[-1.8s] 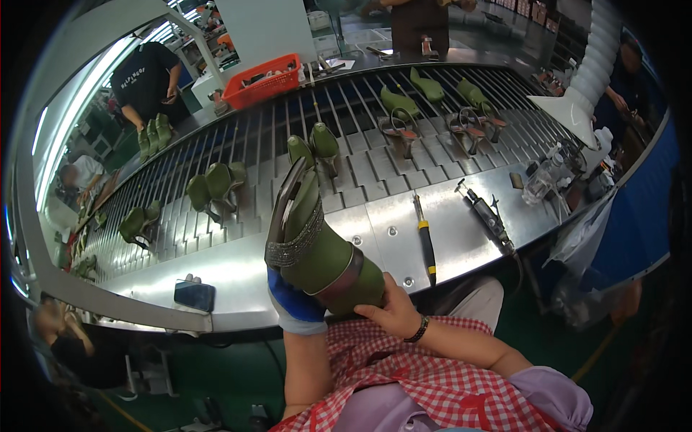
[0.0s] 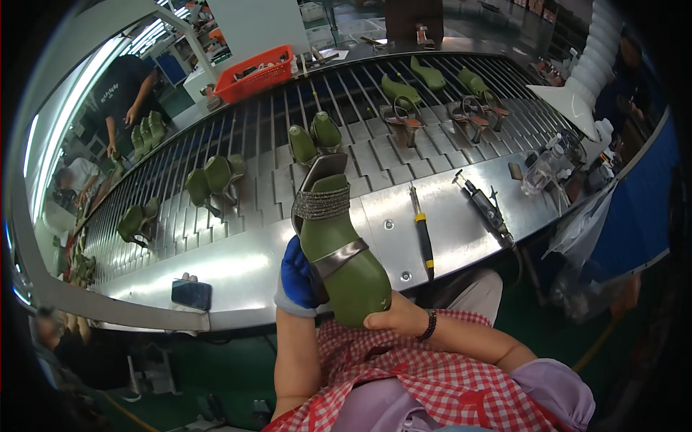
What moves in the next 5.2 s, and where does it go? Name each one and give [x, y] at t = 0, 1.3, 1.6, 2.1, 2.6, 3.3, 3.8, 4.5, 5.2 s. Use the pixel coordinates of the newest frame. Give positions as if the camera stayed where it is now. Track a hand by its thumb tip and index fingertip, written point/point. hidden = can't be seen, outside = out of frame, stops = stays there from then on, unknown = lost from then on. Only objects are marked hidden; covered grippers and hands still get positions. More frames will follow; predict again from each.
metallic rhinestone high-heel sandal: [322, 221] [278, 246] [264, 245] [306, 255] [308, 255] [305, 253] [289, 256] [309, 253] [367, 134]
green plastic shoe last: [341, 254] [356, 87] stops
yellow and black soldering iron: [423, 231] [423, 231] [423, 231] [426, 233] [390, 262] [378, 266] [375, 313] [386, 243] [381, 246]
left hand: [299, 239]/[314, 233] [276, 278]/[259, 261] [266, 263]/[277, 251] [297, 276]/[325, 259] [303, 280]/[325, 268] [297, 285]/[323, 267] [281, 276]/[304, 269] [306, 276]/[317, 261] [373, 159]/[365, 154]
right hand: [366, 322]/[344, 301] [426, 197]/[416, 191] [431, 252]/[413, 248] [424, 254]/[440, 242] [408, 297]/[405, 259] [394, 299]/[388, 271] [401, 334]/[388, 315] [403, 263]/[386, 258] [394, 151]/[390, 141]

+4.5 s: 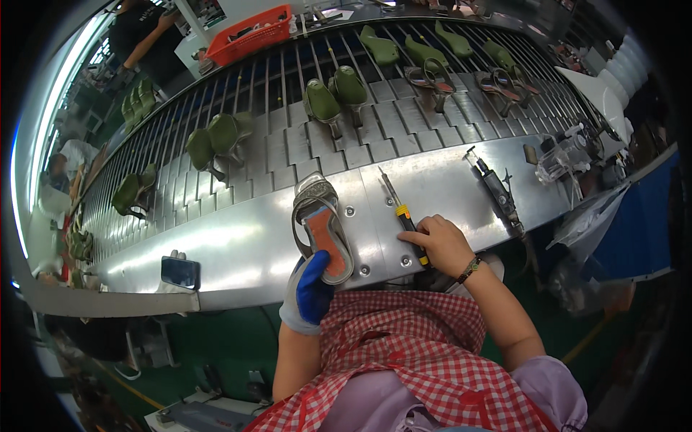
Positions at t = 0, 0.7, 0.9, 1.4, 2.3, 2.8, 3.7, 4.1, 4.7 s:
metallic rhinestone high-heel sandal: [322, 229] [391, 95] [397, 90] [391, 85] [402, 92] stops
metallic rhinestone high-heel sandal: [353, 100] [353, 100] [353, 100] [353, 100] [348, 101] [278, 148] [265, 242] [259, 257] [265, 245]
green plastic shoe last: [348, 84] [348, 84] [348, 84] [348, 84] [349, 90] [276, 147] [258, 297] [242, 343] [260, 328]
metallic rhinestone high-heel sandal: [327, 116] [327, 116] [327, 116] [327, 108] [281, 129] stops
green plastic shoe last: [321, 100] [321, 100] [321, 100] [325, 98] [272, 114] stops
left hand: [321, 257]/[332, 239] [402, 128]/[390, 121] [382, 113]/[377, 101] [351, 107]/[307, 100] [258, 141]/[245, 131] [242, 187]/[259, 195] [226, 265]/[221, 246] [209, 281]/[227, 268] [233, 267]/[259, 262]
right hand: [423, 243]/[406, 237] [426, 121]/[419, 109] [427, 110]/[421, 100] [366, 101]/[379, 81] [356, 89]/[366, 97] [335, 195]/[338, 172] [322, 339]/[319, 274] [334, 356]/[315, 288] [320, 361]/[300, 310]

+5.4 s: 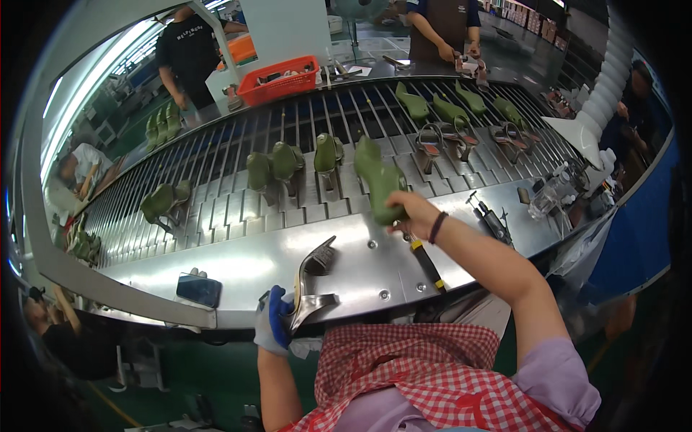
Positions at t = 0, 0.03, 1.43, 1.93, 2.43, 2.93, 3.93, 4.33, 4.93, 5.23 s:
yellow and black soldering iron: [421, 254] [421, 254] [468, 256] [434, 302] [427, 303] [431, 310] [426, 302] [397, 263] [385, 263] [385, 263]
metallic rhinestone high-heel sandal: [309, 283] [310, 281] [327, 266] [337, 273] [339, 274] [334, 275] [301, 270] [315, 262] [385, 170] [402, 158]
green plastic shoe last: [379, 179] [381, 167] [383, 98] stops
left hand: [278, 291]/[281, 296] [280, 293]/[282, 294] [321, 298]/[338, 266] [333, 301]/[349, 273] [331, 305]/[348, 276] [331, 304]/[347, 279] [295, 303]/[311, 274] [322, 296]/[323, 277] [374, 208]/[360, 186] [317, 236]/[305, 220]
right hand: [387, 200]/[383, 202] [389, 189]/[385, 188] [475, 281]/[480, 255] [453, 331]/[450, 304] [445, 330]/[442, 305] [451, 340]/[447, 314] [426, 329]/[426, 310] [408, 277]/[394, 271] [406, 203]/[395, 203] [410, 166]/[409, 163]

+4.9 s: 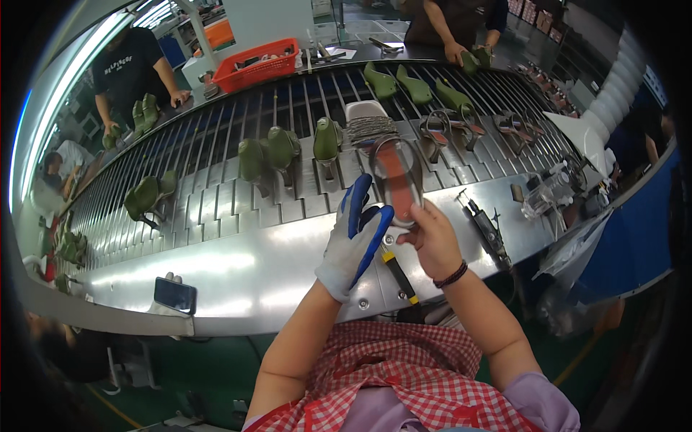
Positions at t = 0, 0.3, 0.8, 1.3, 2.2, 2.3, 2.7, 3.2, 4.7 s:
metallic rhinestone high-heel sandal: [387, 164] [399, 147] [411, 139] stops
metallic rhinestone high-heel sandal: [327, 154] [327, 154] [321, 154] [345, 163] [251, 280] [252, 282] [253, 288] [258, 289] [349, 356]
green plastic shoe last: [325, 139] [325, 139] [319, 140] [346, 144] [254, 290] [255, 292] [258, 299] [262, 299] [334, 378]
left hand: [382, 214]/[364, 186] [314, 236]/[301, 218] [290, 253]/[288, 240] [302, 242]/[298, 226] [251, 307]/[255, 281] [252, 312]/[255, 283] [258, 321]/[253, 291] [273, 331]/[249, 291] [311, 336]/[380, 339]
right hand: [414, 205]/[401, 204] [412, 159]/[410, 155] [327, 135]/[345, 125] [374, 137]/[368, 134] [323, 350]/[325, 345] [327, 355]/[329, 351] [338, 356]/[342, 353] [342, 356]/[351, 353] [375, 328]/[363, 317]

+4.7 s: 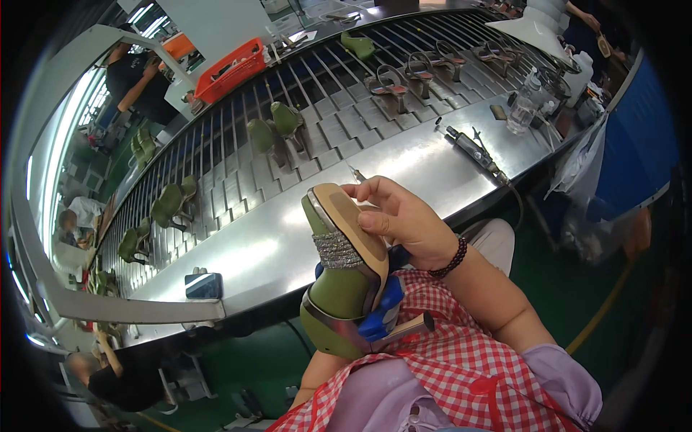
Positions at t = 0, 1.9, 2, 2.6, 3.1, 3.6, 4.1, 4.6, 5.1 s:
yellow and black soldering iron: [358, 176] [358, 176] [358, 176] [358, 176] [358, 176] [358, 176] [358, 176] [341, 199] [345, 185]
metallic rhinestone high-heel sandal: [357, 265] [296, 207] [294, 206] [277, 206] [277, 199] [188, 199] [260, 248] [236, 240] [260, 235]
green plastic shoe last: [341, 283] [308, 217] [307, 217] [296, 216] [293, 220] [295, 266] [349, 90] [313, 57] [313, 57]
left hand: [319, 255]/[387, 244] [243, 231]/[258, 254] [244, 232]/[257, 250] [259, 241]/[259, 223] [242, 222]/[249, 244] [166, 226]/[178, 240] [229, 268]/[224, 268] [234, 259]/[240, 254] [253, 253]/[278, 227]
right hand: [363, 212]/[355, 212] [345, 274]/[342, 240] [344, 274]/[341, 240] [335, 289]/[317, 250] [323, 295]/[304, 276] [353, 307]/[331, 285] [368, 109]/[363, 96] [388, 206]/[369, 205] [391, 207]/[378, 187]

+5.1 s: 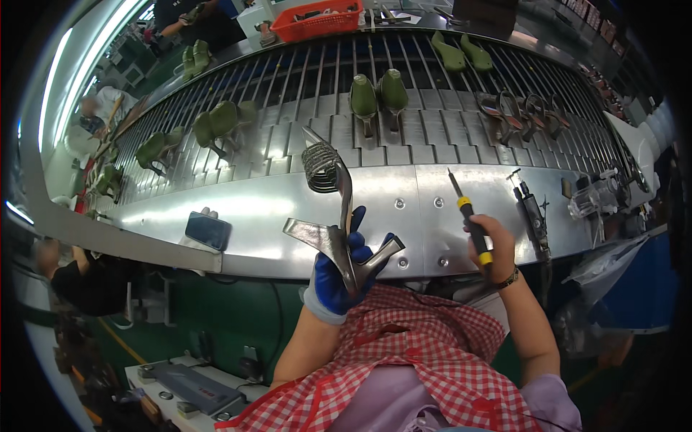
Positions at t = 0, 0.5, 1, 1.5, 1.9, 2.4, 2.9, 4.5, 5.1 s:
yellow and black soldering iron: [469, 216] [469, 267] [457, 263] [443, 283] [443, 266] [412, 309] [422, 231] [405, 231] [405, 231]
metallic rhinestone high-heel sandal: [338, 214] [355, 223] [358, 224] [350, 224] [353, 224] [331, 220] [305, 205] [472, 100] [482, 109]
sandal on a green last: [363, 98] [363, 98] [363, 98] [363, 98] [363, 98] [363, 98] [363, 98] [369, 90] [300, 102]
sandal on a green last: [394, 92] [394, 92] [394, 92] [394, 92] [394, 92] [394, 92] [394, 92] [406, 91] [410, 100]
left hand: [326, 231]/[358, 212] [347, 244]/[377, 226] [347, 251]/[378, 233] [339, 250]/[371, 231] [337, 253]/[372, 234] [324, 244]/[349, 220] [299, 237]/[316, 213] [380, 103]/[356, 93] [304, 118]/[295, 107]
right hand: [471, 240]/[474, 219] [475, 303]/[484, 274] [466, 298]/[473, 268] [458, 312]/[464, 285] [454, 303]/[463, 274] [432, 333]/[428, 313] [424, 255]/[418, 240] [389, 101]/[410, 87] [476, 122]/[489, 126]

